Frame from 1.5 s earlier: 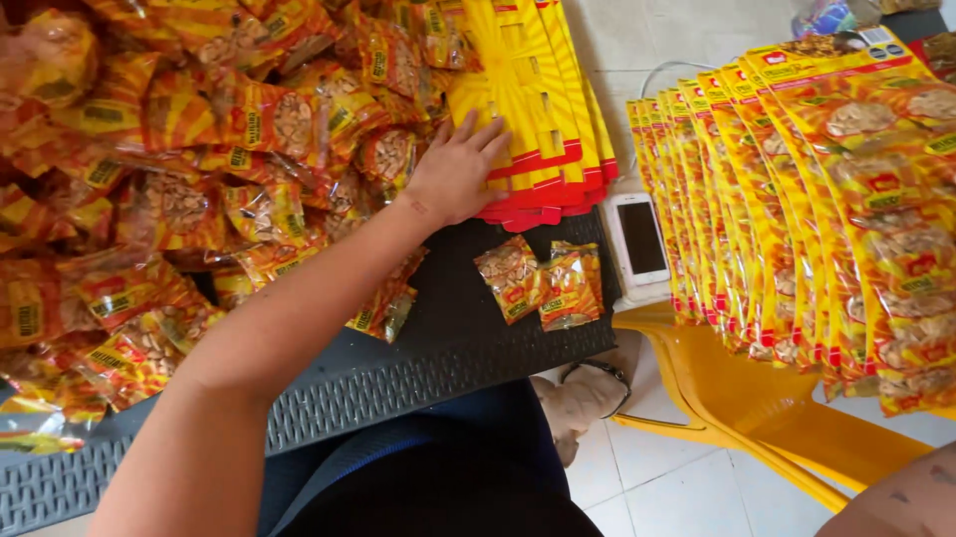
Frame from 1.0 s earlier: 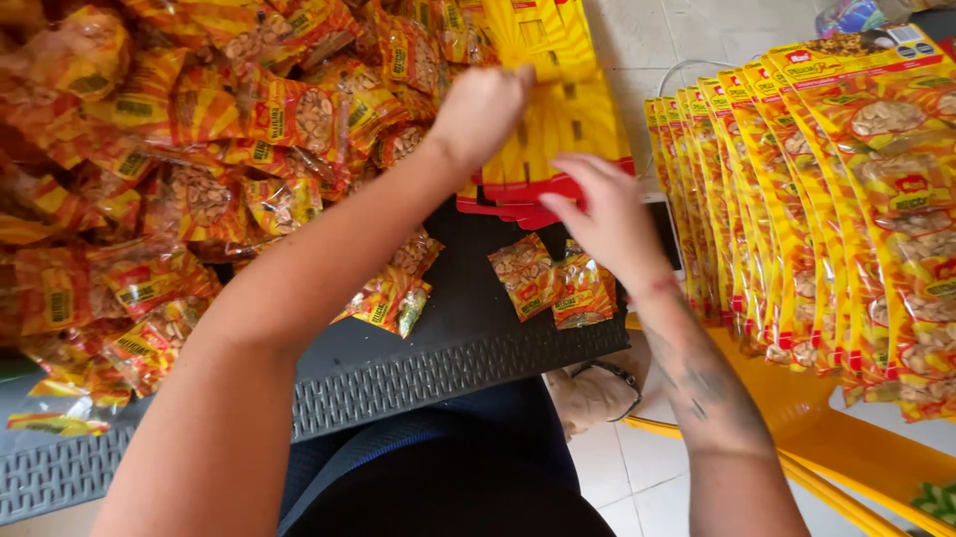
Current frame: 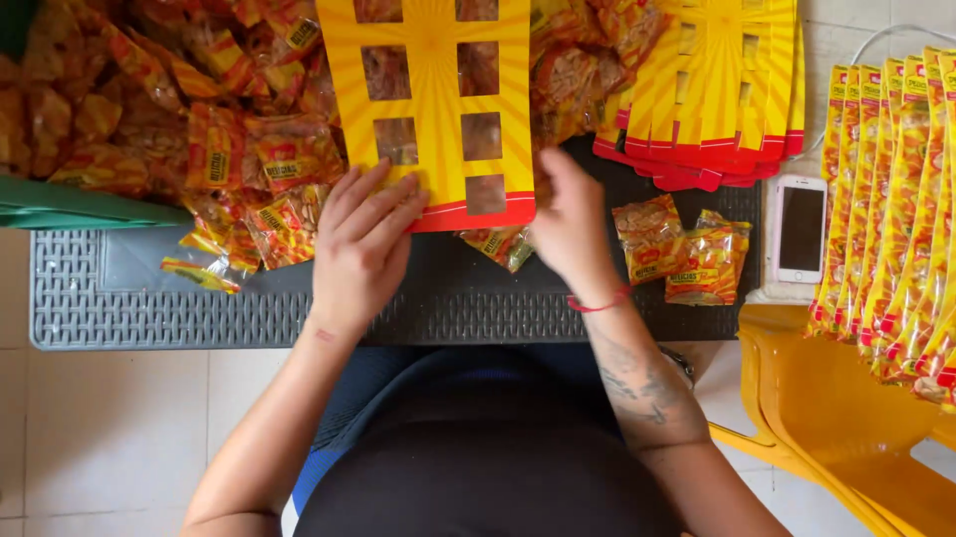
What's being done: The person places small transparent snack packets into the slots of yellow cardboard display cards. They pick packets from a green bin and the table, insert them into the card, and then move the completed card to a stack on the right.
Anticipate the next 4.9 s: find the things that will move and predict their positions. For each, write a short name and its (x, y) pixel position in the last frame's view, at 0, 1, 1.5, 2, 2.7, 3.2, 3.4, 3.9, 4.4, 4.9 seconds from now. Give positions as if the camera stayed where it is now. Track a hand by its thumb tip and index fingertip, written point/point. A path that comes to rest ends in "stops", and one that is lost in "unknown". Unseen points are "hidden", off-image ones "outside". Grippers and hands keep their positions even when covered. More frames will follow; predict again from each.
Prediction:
yellow display card: (433, 82) (457, 139) (473, 150) (483, 142) (479, 142) (479, 142) (479, 142) (479, 142) (481, 139) (471, 135)
peanut snack packet: (500, 245) (479, 302) (448, 290) (440, 290) (436, 298) stops
peanut snack packet: (294, 154) (294, 154) (294, 154) (294, 154) (410, 226) (441, 274) (447, 268) (438, 254) (447, 237) (444, 234)
left hand: (407, 215)/(428, 199) (429, 267)/(436, 234) (428, 248)/(424, 249) (365, 265)/(320, 209) (447, 280)/(443, 256) (373, 226)/(357, 226) (385, 265)/(369, 212) (438, 226)/(410, 232) (451, 208)/(398, 158) (444, 196)/(366, 132)
right hand: (501, 183)/(520, 171) (474, 276)/(476, 271) (461, 251)/(468, 258) (454, 255)/(471, 245) (435, 228)/(430, 208) (458, 258)/(452, 240) (467, 262)/(477, 240) (466, 223)/(471, 225) (475, 204)/(480, 211) (612, 95)/(617, 102)

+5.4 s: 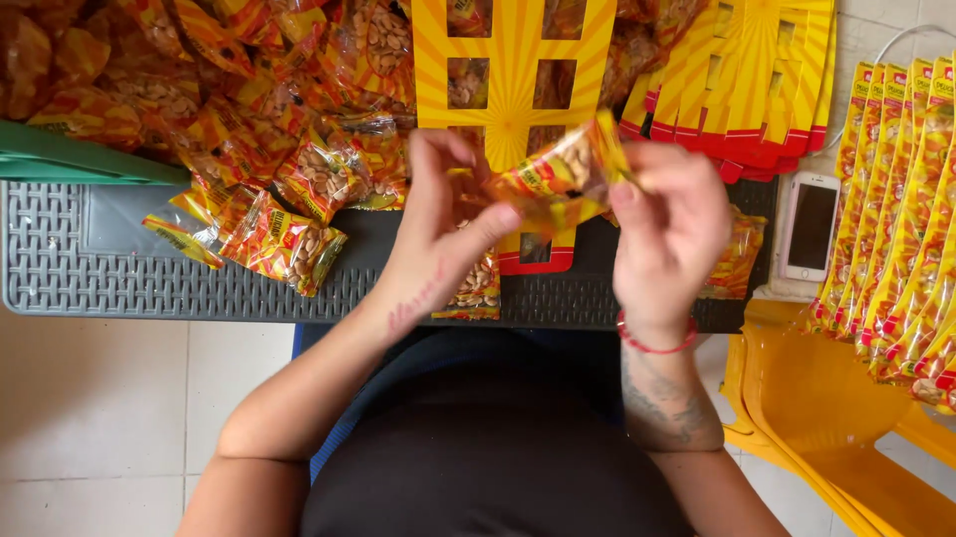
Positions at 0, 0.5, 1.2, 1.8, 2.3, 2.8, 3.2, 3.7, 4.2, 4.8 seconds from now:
yellow display card: (511, 107) (511, 107) (511, 107) (504, 105) (512, 100) (512, 100) (512, 100) (512, 100) (512, 100) (512, 67)
peanut snack packet: (556, 179) (488, 194) (464, 196) (466, 164) (457, 186) stops
peanut snack packet: hidden hidden hidden hidden (618, 97) (540, 176) (562, 179) (454, 160) (458, 113) (467, 101)
left hand: (520, 220)/(479, 172) (482, 188)/(507, 186) (458, 173)/(448, 172) (457, 128)/(402, 97) (538, 157)/(475, 56) (532, 205)/(504, 170) (522, 196)/(519, 173) (425, 138)/(436, 154) (459, 75)/(446, 84) (459, 67)/(394, 10)
right hand: (620, 187)/(629, 193) (527, 263)/(568, 211) (487, 169)/(506, 143) (595, 71)/(637, 44) (628, 108)/(673, 103) (580, 156)/(597, 148) (593, 155)/(638, 148) (608, 152)/(621, 154) (477, 81)/(501, 46) (502, 30)/(535, 25)

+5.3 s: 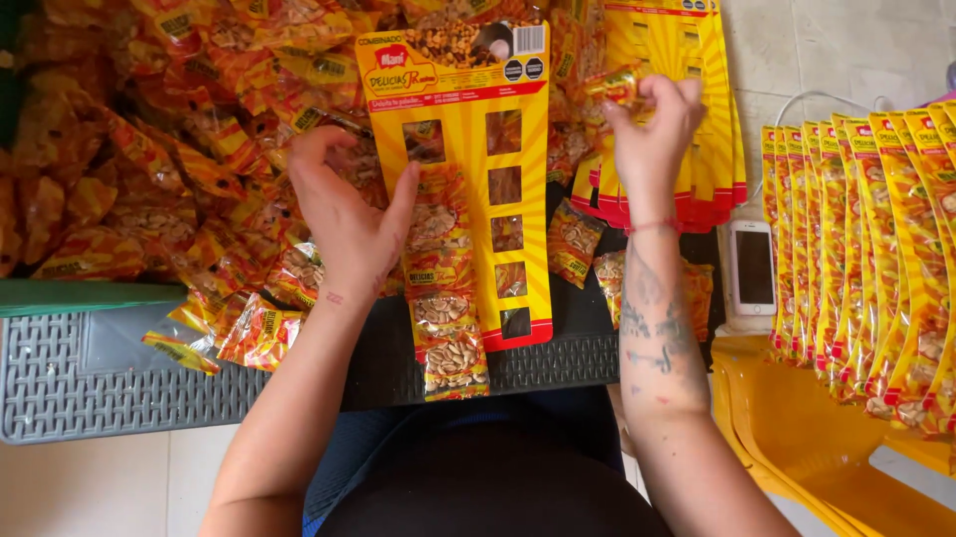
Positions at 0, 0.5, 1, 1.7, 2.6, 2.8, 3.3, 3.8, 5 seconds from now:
yellow display card: (466, 179) (461, 181) (468, 188) (465, 193) (459, 193) (459, 199) (452, 186) (452, 186) (454, 194)
peanut snack packet: (436, 216) (419, 235) stops
peanut snack packet: (617, 92) (457, 202) (468, 212) (418, 171) (410, 166) (421, 172) (402, 166) stops
peanut snack packet: hidden hidden hidden hidden hidden hidden (568, 109) (525, 358) (507, 337)
left hand: (410, 165)/(350, 143) (421, 191)/(413, 197) (384, 156)/(362, 120) (365, 138)/(352, 125) (370, 133)/(351, 125) (401, 136)/(353, 121) (503, 210)/(462, 129) (533, 351)/(526, 345) (538, 381)/(531, 322)
right hand: (606, 106)/(624, 100) (487, 209)/(499, 188) (471, 197)/(452, 213) (414, 139)/(422, 139) (394, 119)/(386, 116) (454, 61)/(456, 57) (601, 109)/(601, 112) (540, 340)/(546, 335) (640, 154)/(632, 148)

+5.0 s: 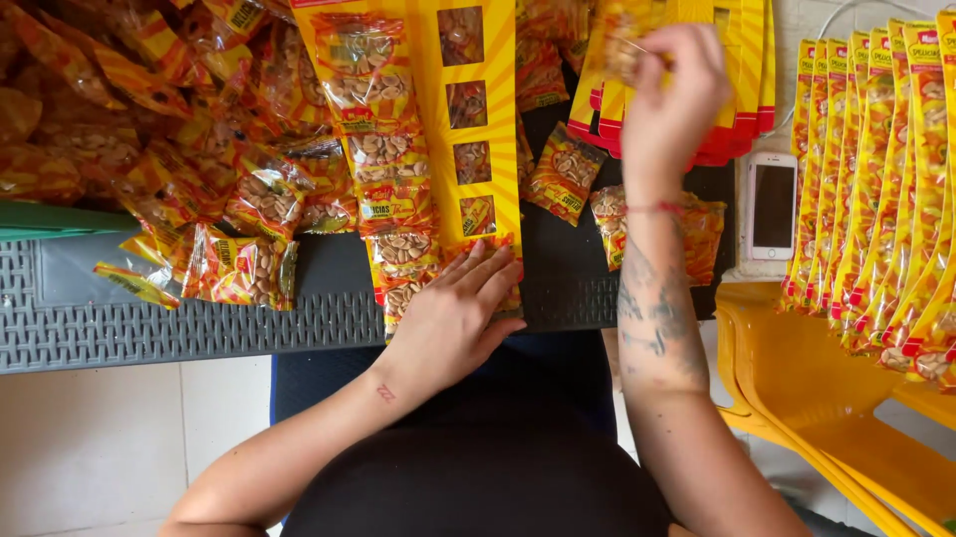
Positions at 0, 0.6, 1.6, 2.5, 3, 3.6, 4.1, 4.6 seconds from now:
yellow display card: (430, 112) (428, 114) (428, 116) (421, 120) (421, 120) (420, 116) (418, 127) (419, 126)
peanut snack packet: (490, 276) (485, 309) stops
peanut snack packet: (627, 48) (544, 234) (489, 231) (487, 259) stops
peanut snack packet: hidden hidden hidden (490, 197) (488, 217) (489, 177) (487, 189) hidden
peanut snack packet: hidden hidden hidden hidden hidden hidden (562, 51) (512, 195)
left hand: (522, 323)/(517, 260) (507, 240)/(498, 253) (470, 200)/(457, 202) (486, 165)/(495, 198) (473, 194)/(470, 195) (497, 205)/(495, 156) (509, 236)/(500, 175) (490, 160)/(496, 156)
right hand: (651, 64)/(641, 55) (551, 240)/(568, 215) (503, 193)/(515, 161) (477, 253)/(483, 252) (495, 181)/(513, 170) (518, 89)/(552, 70) (605, 40)/(600, 52) (543, 221)/(571, 182)

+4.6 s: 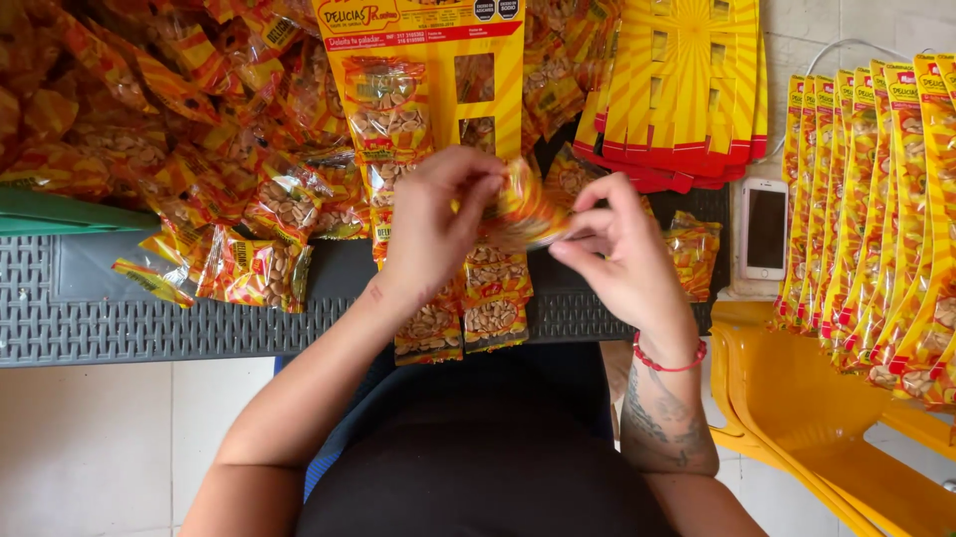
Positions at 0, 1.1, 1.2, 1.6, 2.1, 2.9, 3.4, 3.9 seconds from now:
peanut snack packet: (523, 209) (483, 158) (484, 158) (485, 163) (481, 171) (464, 162) stops
peanut snack packet: hidden hidden hidden (570, 105) (594, 86) (641, 200) (483, 137) (474, 107)
left hand: (503, 175)/(509, 172) (470, 100)/(457, 91) (473, 113)/(454, 92) (469, 127)/(455, 104) (487, 117)/(474, 96) (439, 85)/(454, 80) (476, 111)/(468, 109) (448, 40)/outside
right hand: (551, 234)/(579, 198) (484, 117)/(538, 89) (496, 110)/(546, 92) (573, 97)/(600, 78) (594, 91)/(609, 79) (610, 162)/(609, 147) (501, 112)/(518, 97) (467, 71)/(481, 23)

